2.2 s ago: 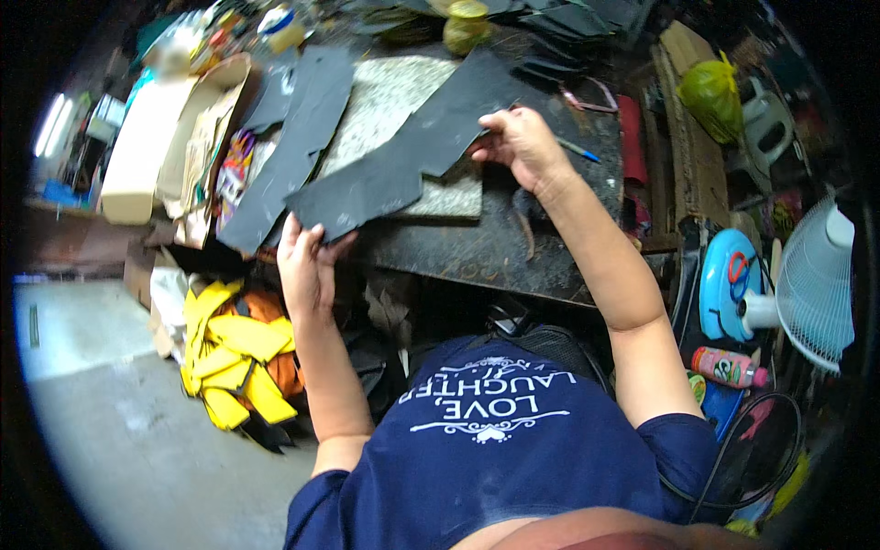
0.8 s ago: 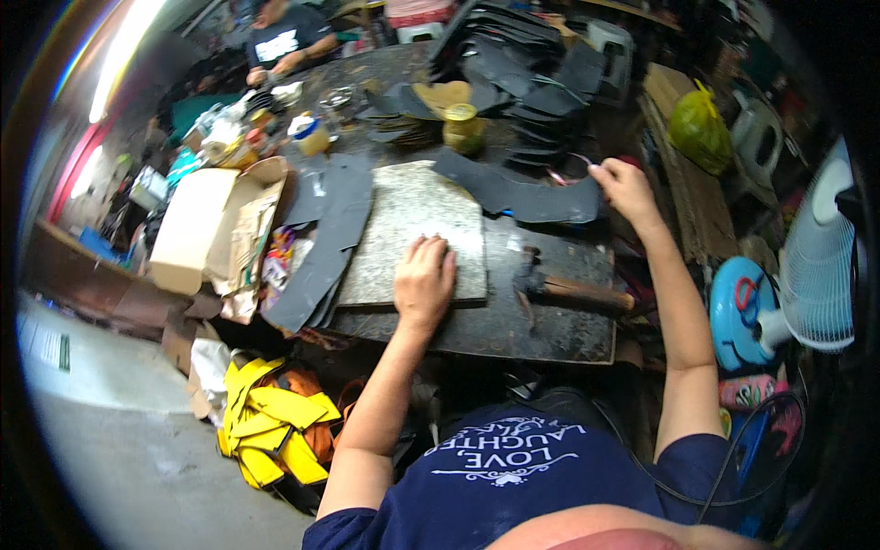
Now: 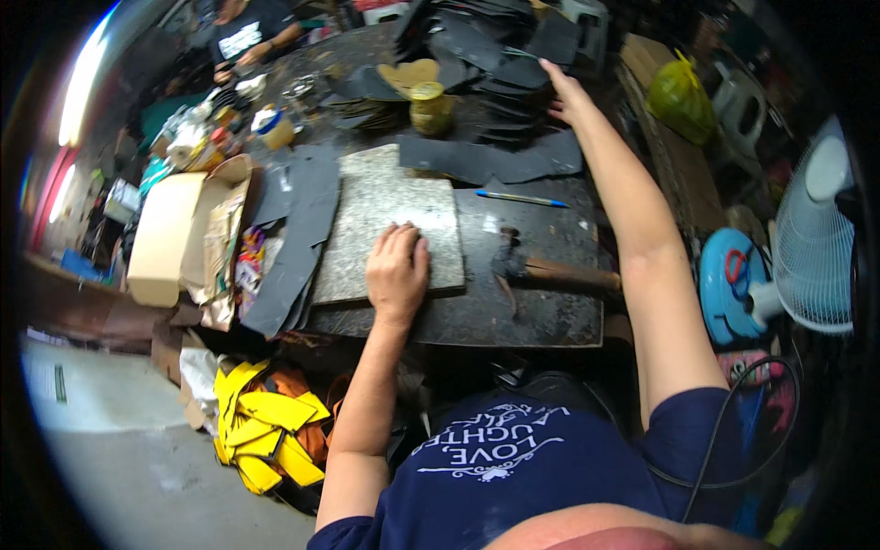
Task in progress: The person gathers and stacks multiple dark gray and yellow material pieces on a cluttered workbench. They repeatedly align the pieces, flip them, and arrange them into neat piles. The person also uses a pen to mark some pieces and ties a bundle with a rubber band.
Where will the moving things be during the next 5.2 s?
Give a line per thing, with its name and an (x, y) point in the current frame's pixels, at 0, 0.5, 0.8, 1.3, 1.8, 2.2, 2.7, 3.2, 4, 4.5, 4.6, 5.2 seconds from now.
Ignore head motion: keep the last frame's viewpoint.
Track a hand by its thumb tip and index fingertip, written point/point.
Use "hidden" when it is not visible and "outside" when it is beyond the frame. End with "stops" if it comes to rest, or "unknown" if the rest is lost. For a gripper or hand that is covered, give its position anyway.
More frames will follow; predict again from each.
thick bundle of gray and yellow pieces: (520, 85) (520, 85) (520, 85) (520, 85) (514, 85) (536, 53) (533, 149) (390, 229) (397, 222) stops
blue capped pen: (523, 199) (523, 199) (523, 199) (523, 199) (523, 199) (523, 199) (523, 199) (523, 199) (523, 199) (509, 194) (493, 185) (445, 178)
thin green tie strip: (521, 54) (521, 54) (521, 54) (521, 54) hidden hidden hidden (385, 216) stops
left hand: (421, 241)/(414, 230) (419, 242)/(413, 231) (419, 241)/(415, 233) (423, 240)/(419, 232) (424, 241)/(419, 232) (424, 241)/(420, 232) (429, 237)/(416, 222) (396, 264)/(374, 228) (402, 259)/(383, 227) (406, 253)/(387, 224) stops
right hand: (538, 57)/(552, 76) (562, 53)/(575, 67) (542, 53)/(557, 62) (541, 60)/(555, 85) (523, 71)/(579, 81) (577, 46)/(556, 50) (585, 89)/(563, 54) (419, 264)/(424, 178) (508, 149)/(505, 133) (515, 188)/(513, 177) (498, 177)/(497, 167) (435, 153)/(435, 142)

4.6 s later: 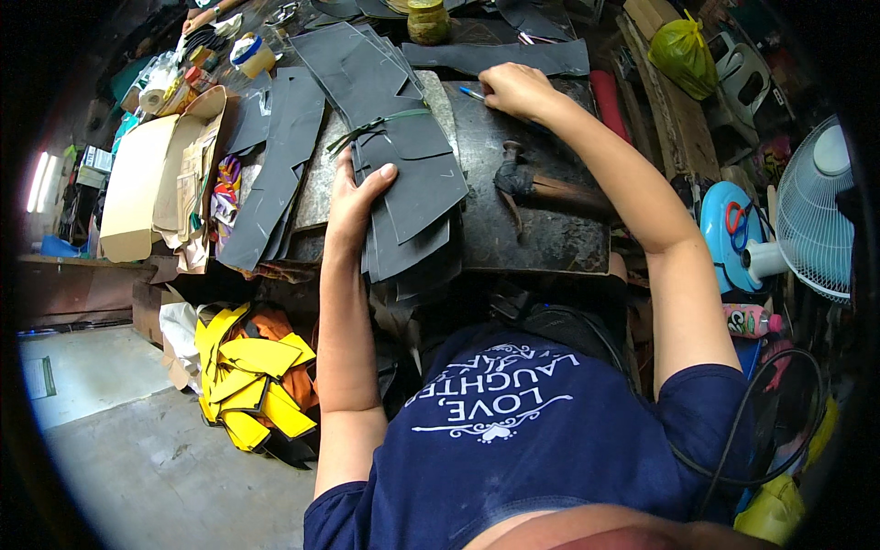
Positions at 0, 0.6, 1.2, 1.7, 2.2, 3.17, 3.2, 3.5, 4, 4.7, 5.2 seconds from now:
blue capped pen: (488, 100) (441, 88) hidden hidden hidden hidden hidden hidden hidden hidden hidden
thin green tie strip: (374, 124) (374, 125) (372, 136) (363, 135) (375, 126) (352, 168) (348, 168) (338, 180) hidden hidden hidden
left hand: (393, 167)/(373, 139) (396, 164)/(373, 138) (381, 162)/(367, 152) (343, 149)/(338, 145) (376, 139)/(367, 120) (315, 154)/(314, 148) (310, 158)/(308, 150) (292, 175)/(235, 153) (392, 208)/(392, 157) (374, 179)/(347, 133) (410, 212)/(374, 155)
right hand: (491, 100)/(490, 91) (425, 72)/(424, 62) (423, 150)/(422, 129) (394, 135)/(385, 109) (378, 113)/(374, 102) (420, 99)/(420, 102) (422, 95)/(423, 102) (433, 81)/(426, 96) (508, 140)/(520, 126) (485, 158)/(505, 162) (509, 171)/(521, 174)

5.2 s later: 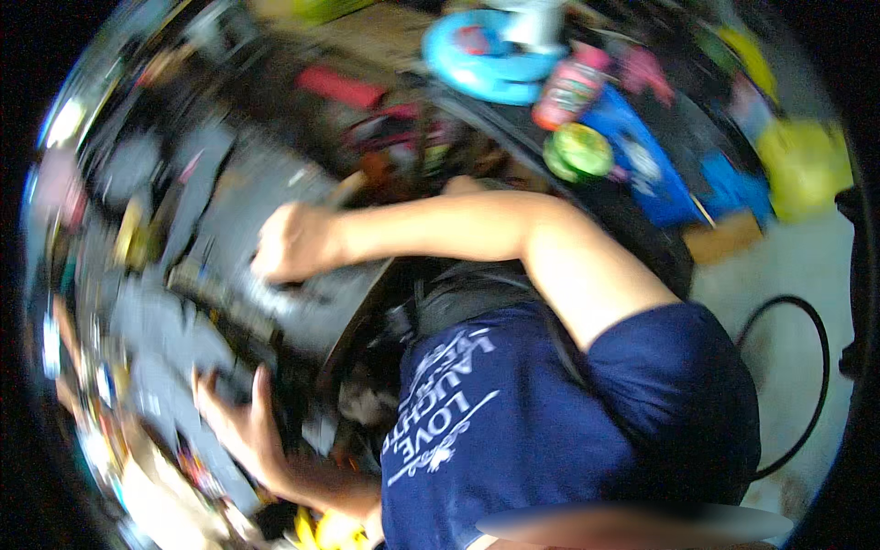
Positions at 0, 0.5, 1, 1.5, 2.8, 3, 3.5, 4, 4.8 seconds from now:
left hand: (259, 376)/(208, 373) (267, 365)/(215, 367) (268, 363)/(215, 366) (265, 369)/(215, 369) (235, 363)/(194, 366) (235, 365)/(195, 368) (241, 368)/(199, 369) stops
right hand: (276, 267)/(284, 259) (251, 246)/(254, 236) (206, 263)/(193, 260) (210, 273)/(188, 264) (289, 285)/(283, 257) (290, 285)/(285, 258) (296, 287)/(285, 258) stops

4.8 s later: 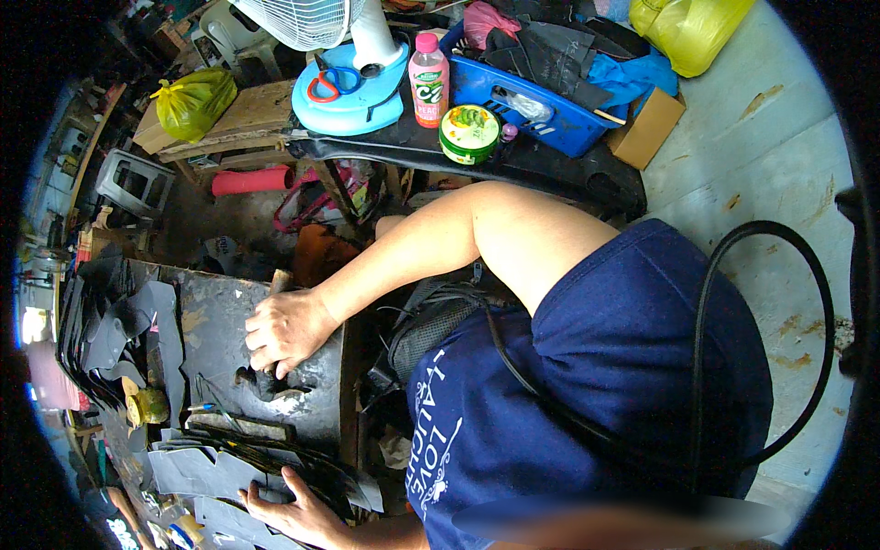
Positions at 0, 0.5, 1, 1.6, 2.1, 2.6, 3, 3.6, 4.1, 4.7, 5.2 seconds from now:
left hand: (277, 468)/(243, 485) (278, 468)/(243, 485) (277, 468)/(245, 484) (282, 467)/(248, 483) (289, 458)/(251, 477) (277, 468)/(239, 489) (258, 461)/(229, 491) (245, 487)/(225, 500) (267, 462)/(223, 494) (249, 517)/(227, 519) (257, 491)/(226, 513)
right hand: (287, 379)/(267, 362) (288, 378)/(265, 362) (288, 376)/(266, 361) (290, 375)/(265, 363) (285, 361)/(256, 356) (235, 434)/(223, 429) (210, 429)/(218, 431) (228, 440)/(213, 439) (237, 457)/(219, 461) (227, 441)/(202, 439) (218, 437)/(196, 432)

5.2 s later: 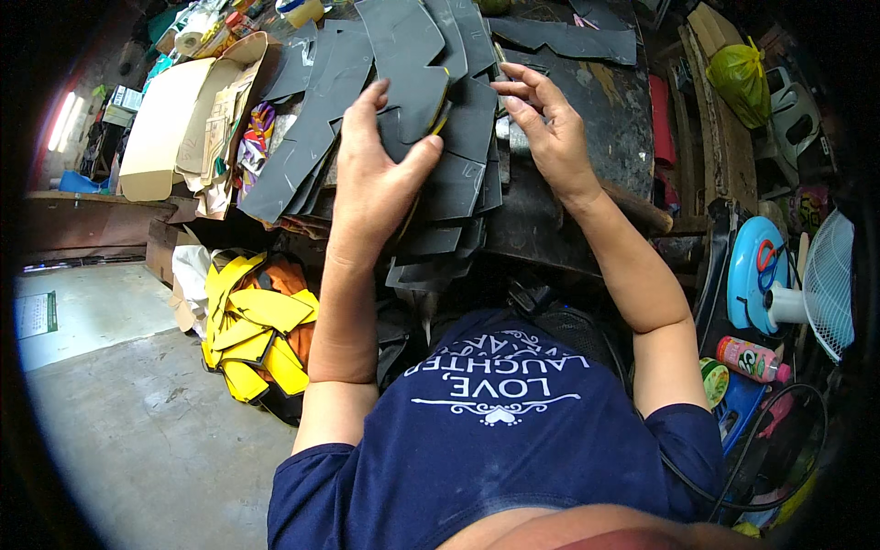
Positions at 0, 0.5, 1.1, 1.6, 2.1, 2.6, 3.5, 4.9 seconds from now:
left hand: (431, 140)/(379, 80) (461, 151)/(410, 85) (387, 131)/(364, 86) (450, 154)/(392, 86) (397, 142)/(362, 88) (408, 143)/(367, 87) (421, 144)/(378, 87) (435, 148)/(384, 90)
right hand: (507, 99)/(504, 66) (500, 113)/(511, 56) (504, 105)/(507, 63) (470, 126)/(472, 59) (521, 79)/(514, 41) (515, 84)/(521, 49) (462, 65)/(481, 15) (449, 96)/(464, 33)

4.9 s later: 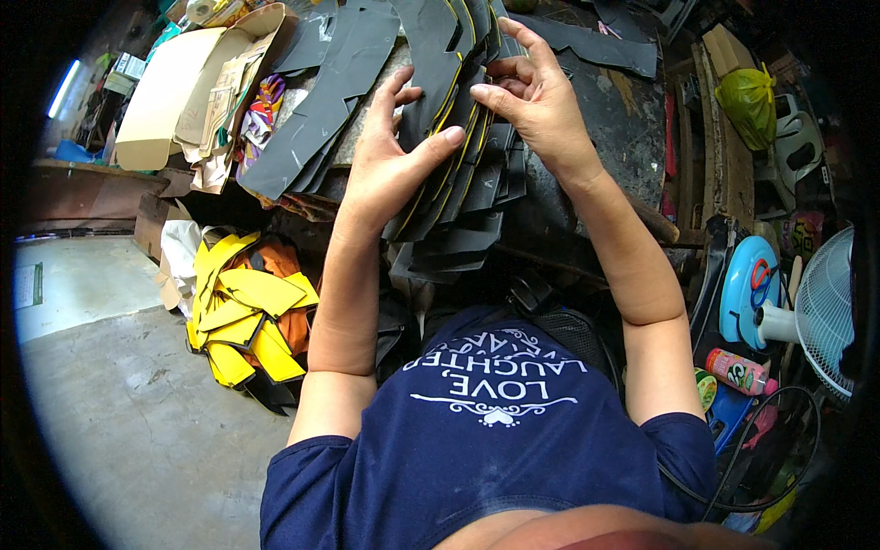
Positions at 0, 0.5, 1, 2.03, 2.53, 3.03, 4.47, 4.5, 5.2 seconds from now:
thick bundle of gray and yellow pieces: (461, 113) (465, 83) (470, 116) stops
smaller batch of gray and yellow pieces: hidden hidden (486, 50) (641, 108) (640, 118) (641, 118) (631, 113) (626, 112) (506, 109)
thin stack of dark gray pieces: (330, 99) (330, 99) (330, 99) (338, 89) (339, 93) (328, 79) (358, 83) (358, 84) (333, 97)
left hand: (461, 135)/(409, 71) (508, 166)/(430, 63) (485, 169)/(455, 43) (342, 103)/(316, 100) (355, 115)/(311, 98) (315, 100)/(291, 90) (405, 132)/(370, 96) (401, 132)/(368, 95) (487, 155)/(472, 89)
right hand: (479, 84)/(499, 25) (483, 92)/(538, 17) (504, 91)/(572, 12) (663, 143)/(696, 117) (665, 144)/(693, 116) (665, 145)/(696, 116) (659, 133)/(695, 92) (656, 131)/(688, 87) (556, 88)/(610, 10)

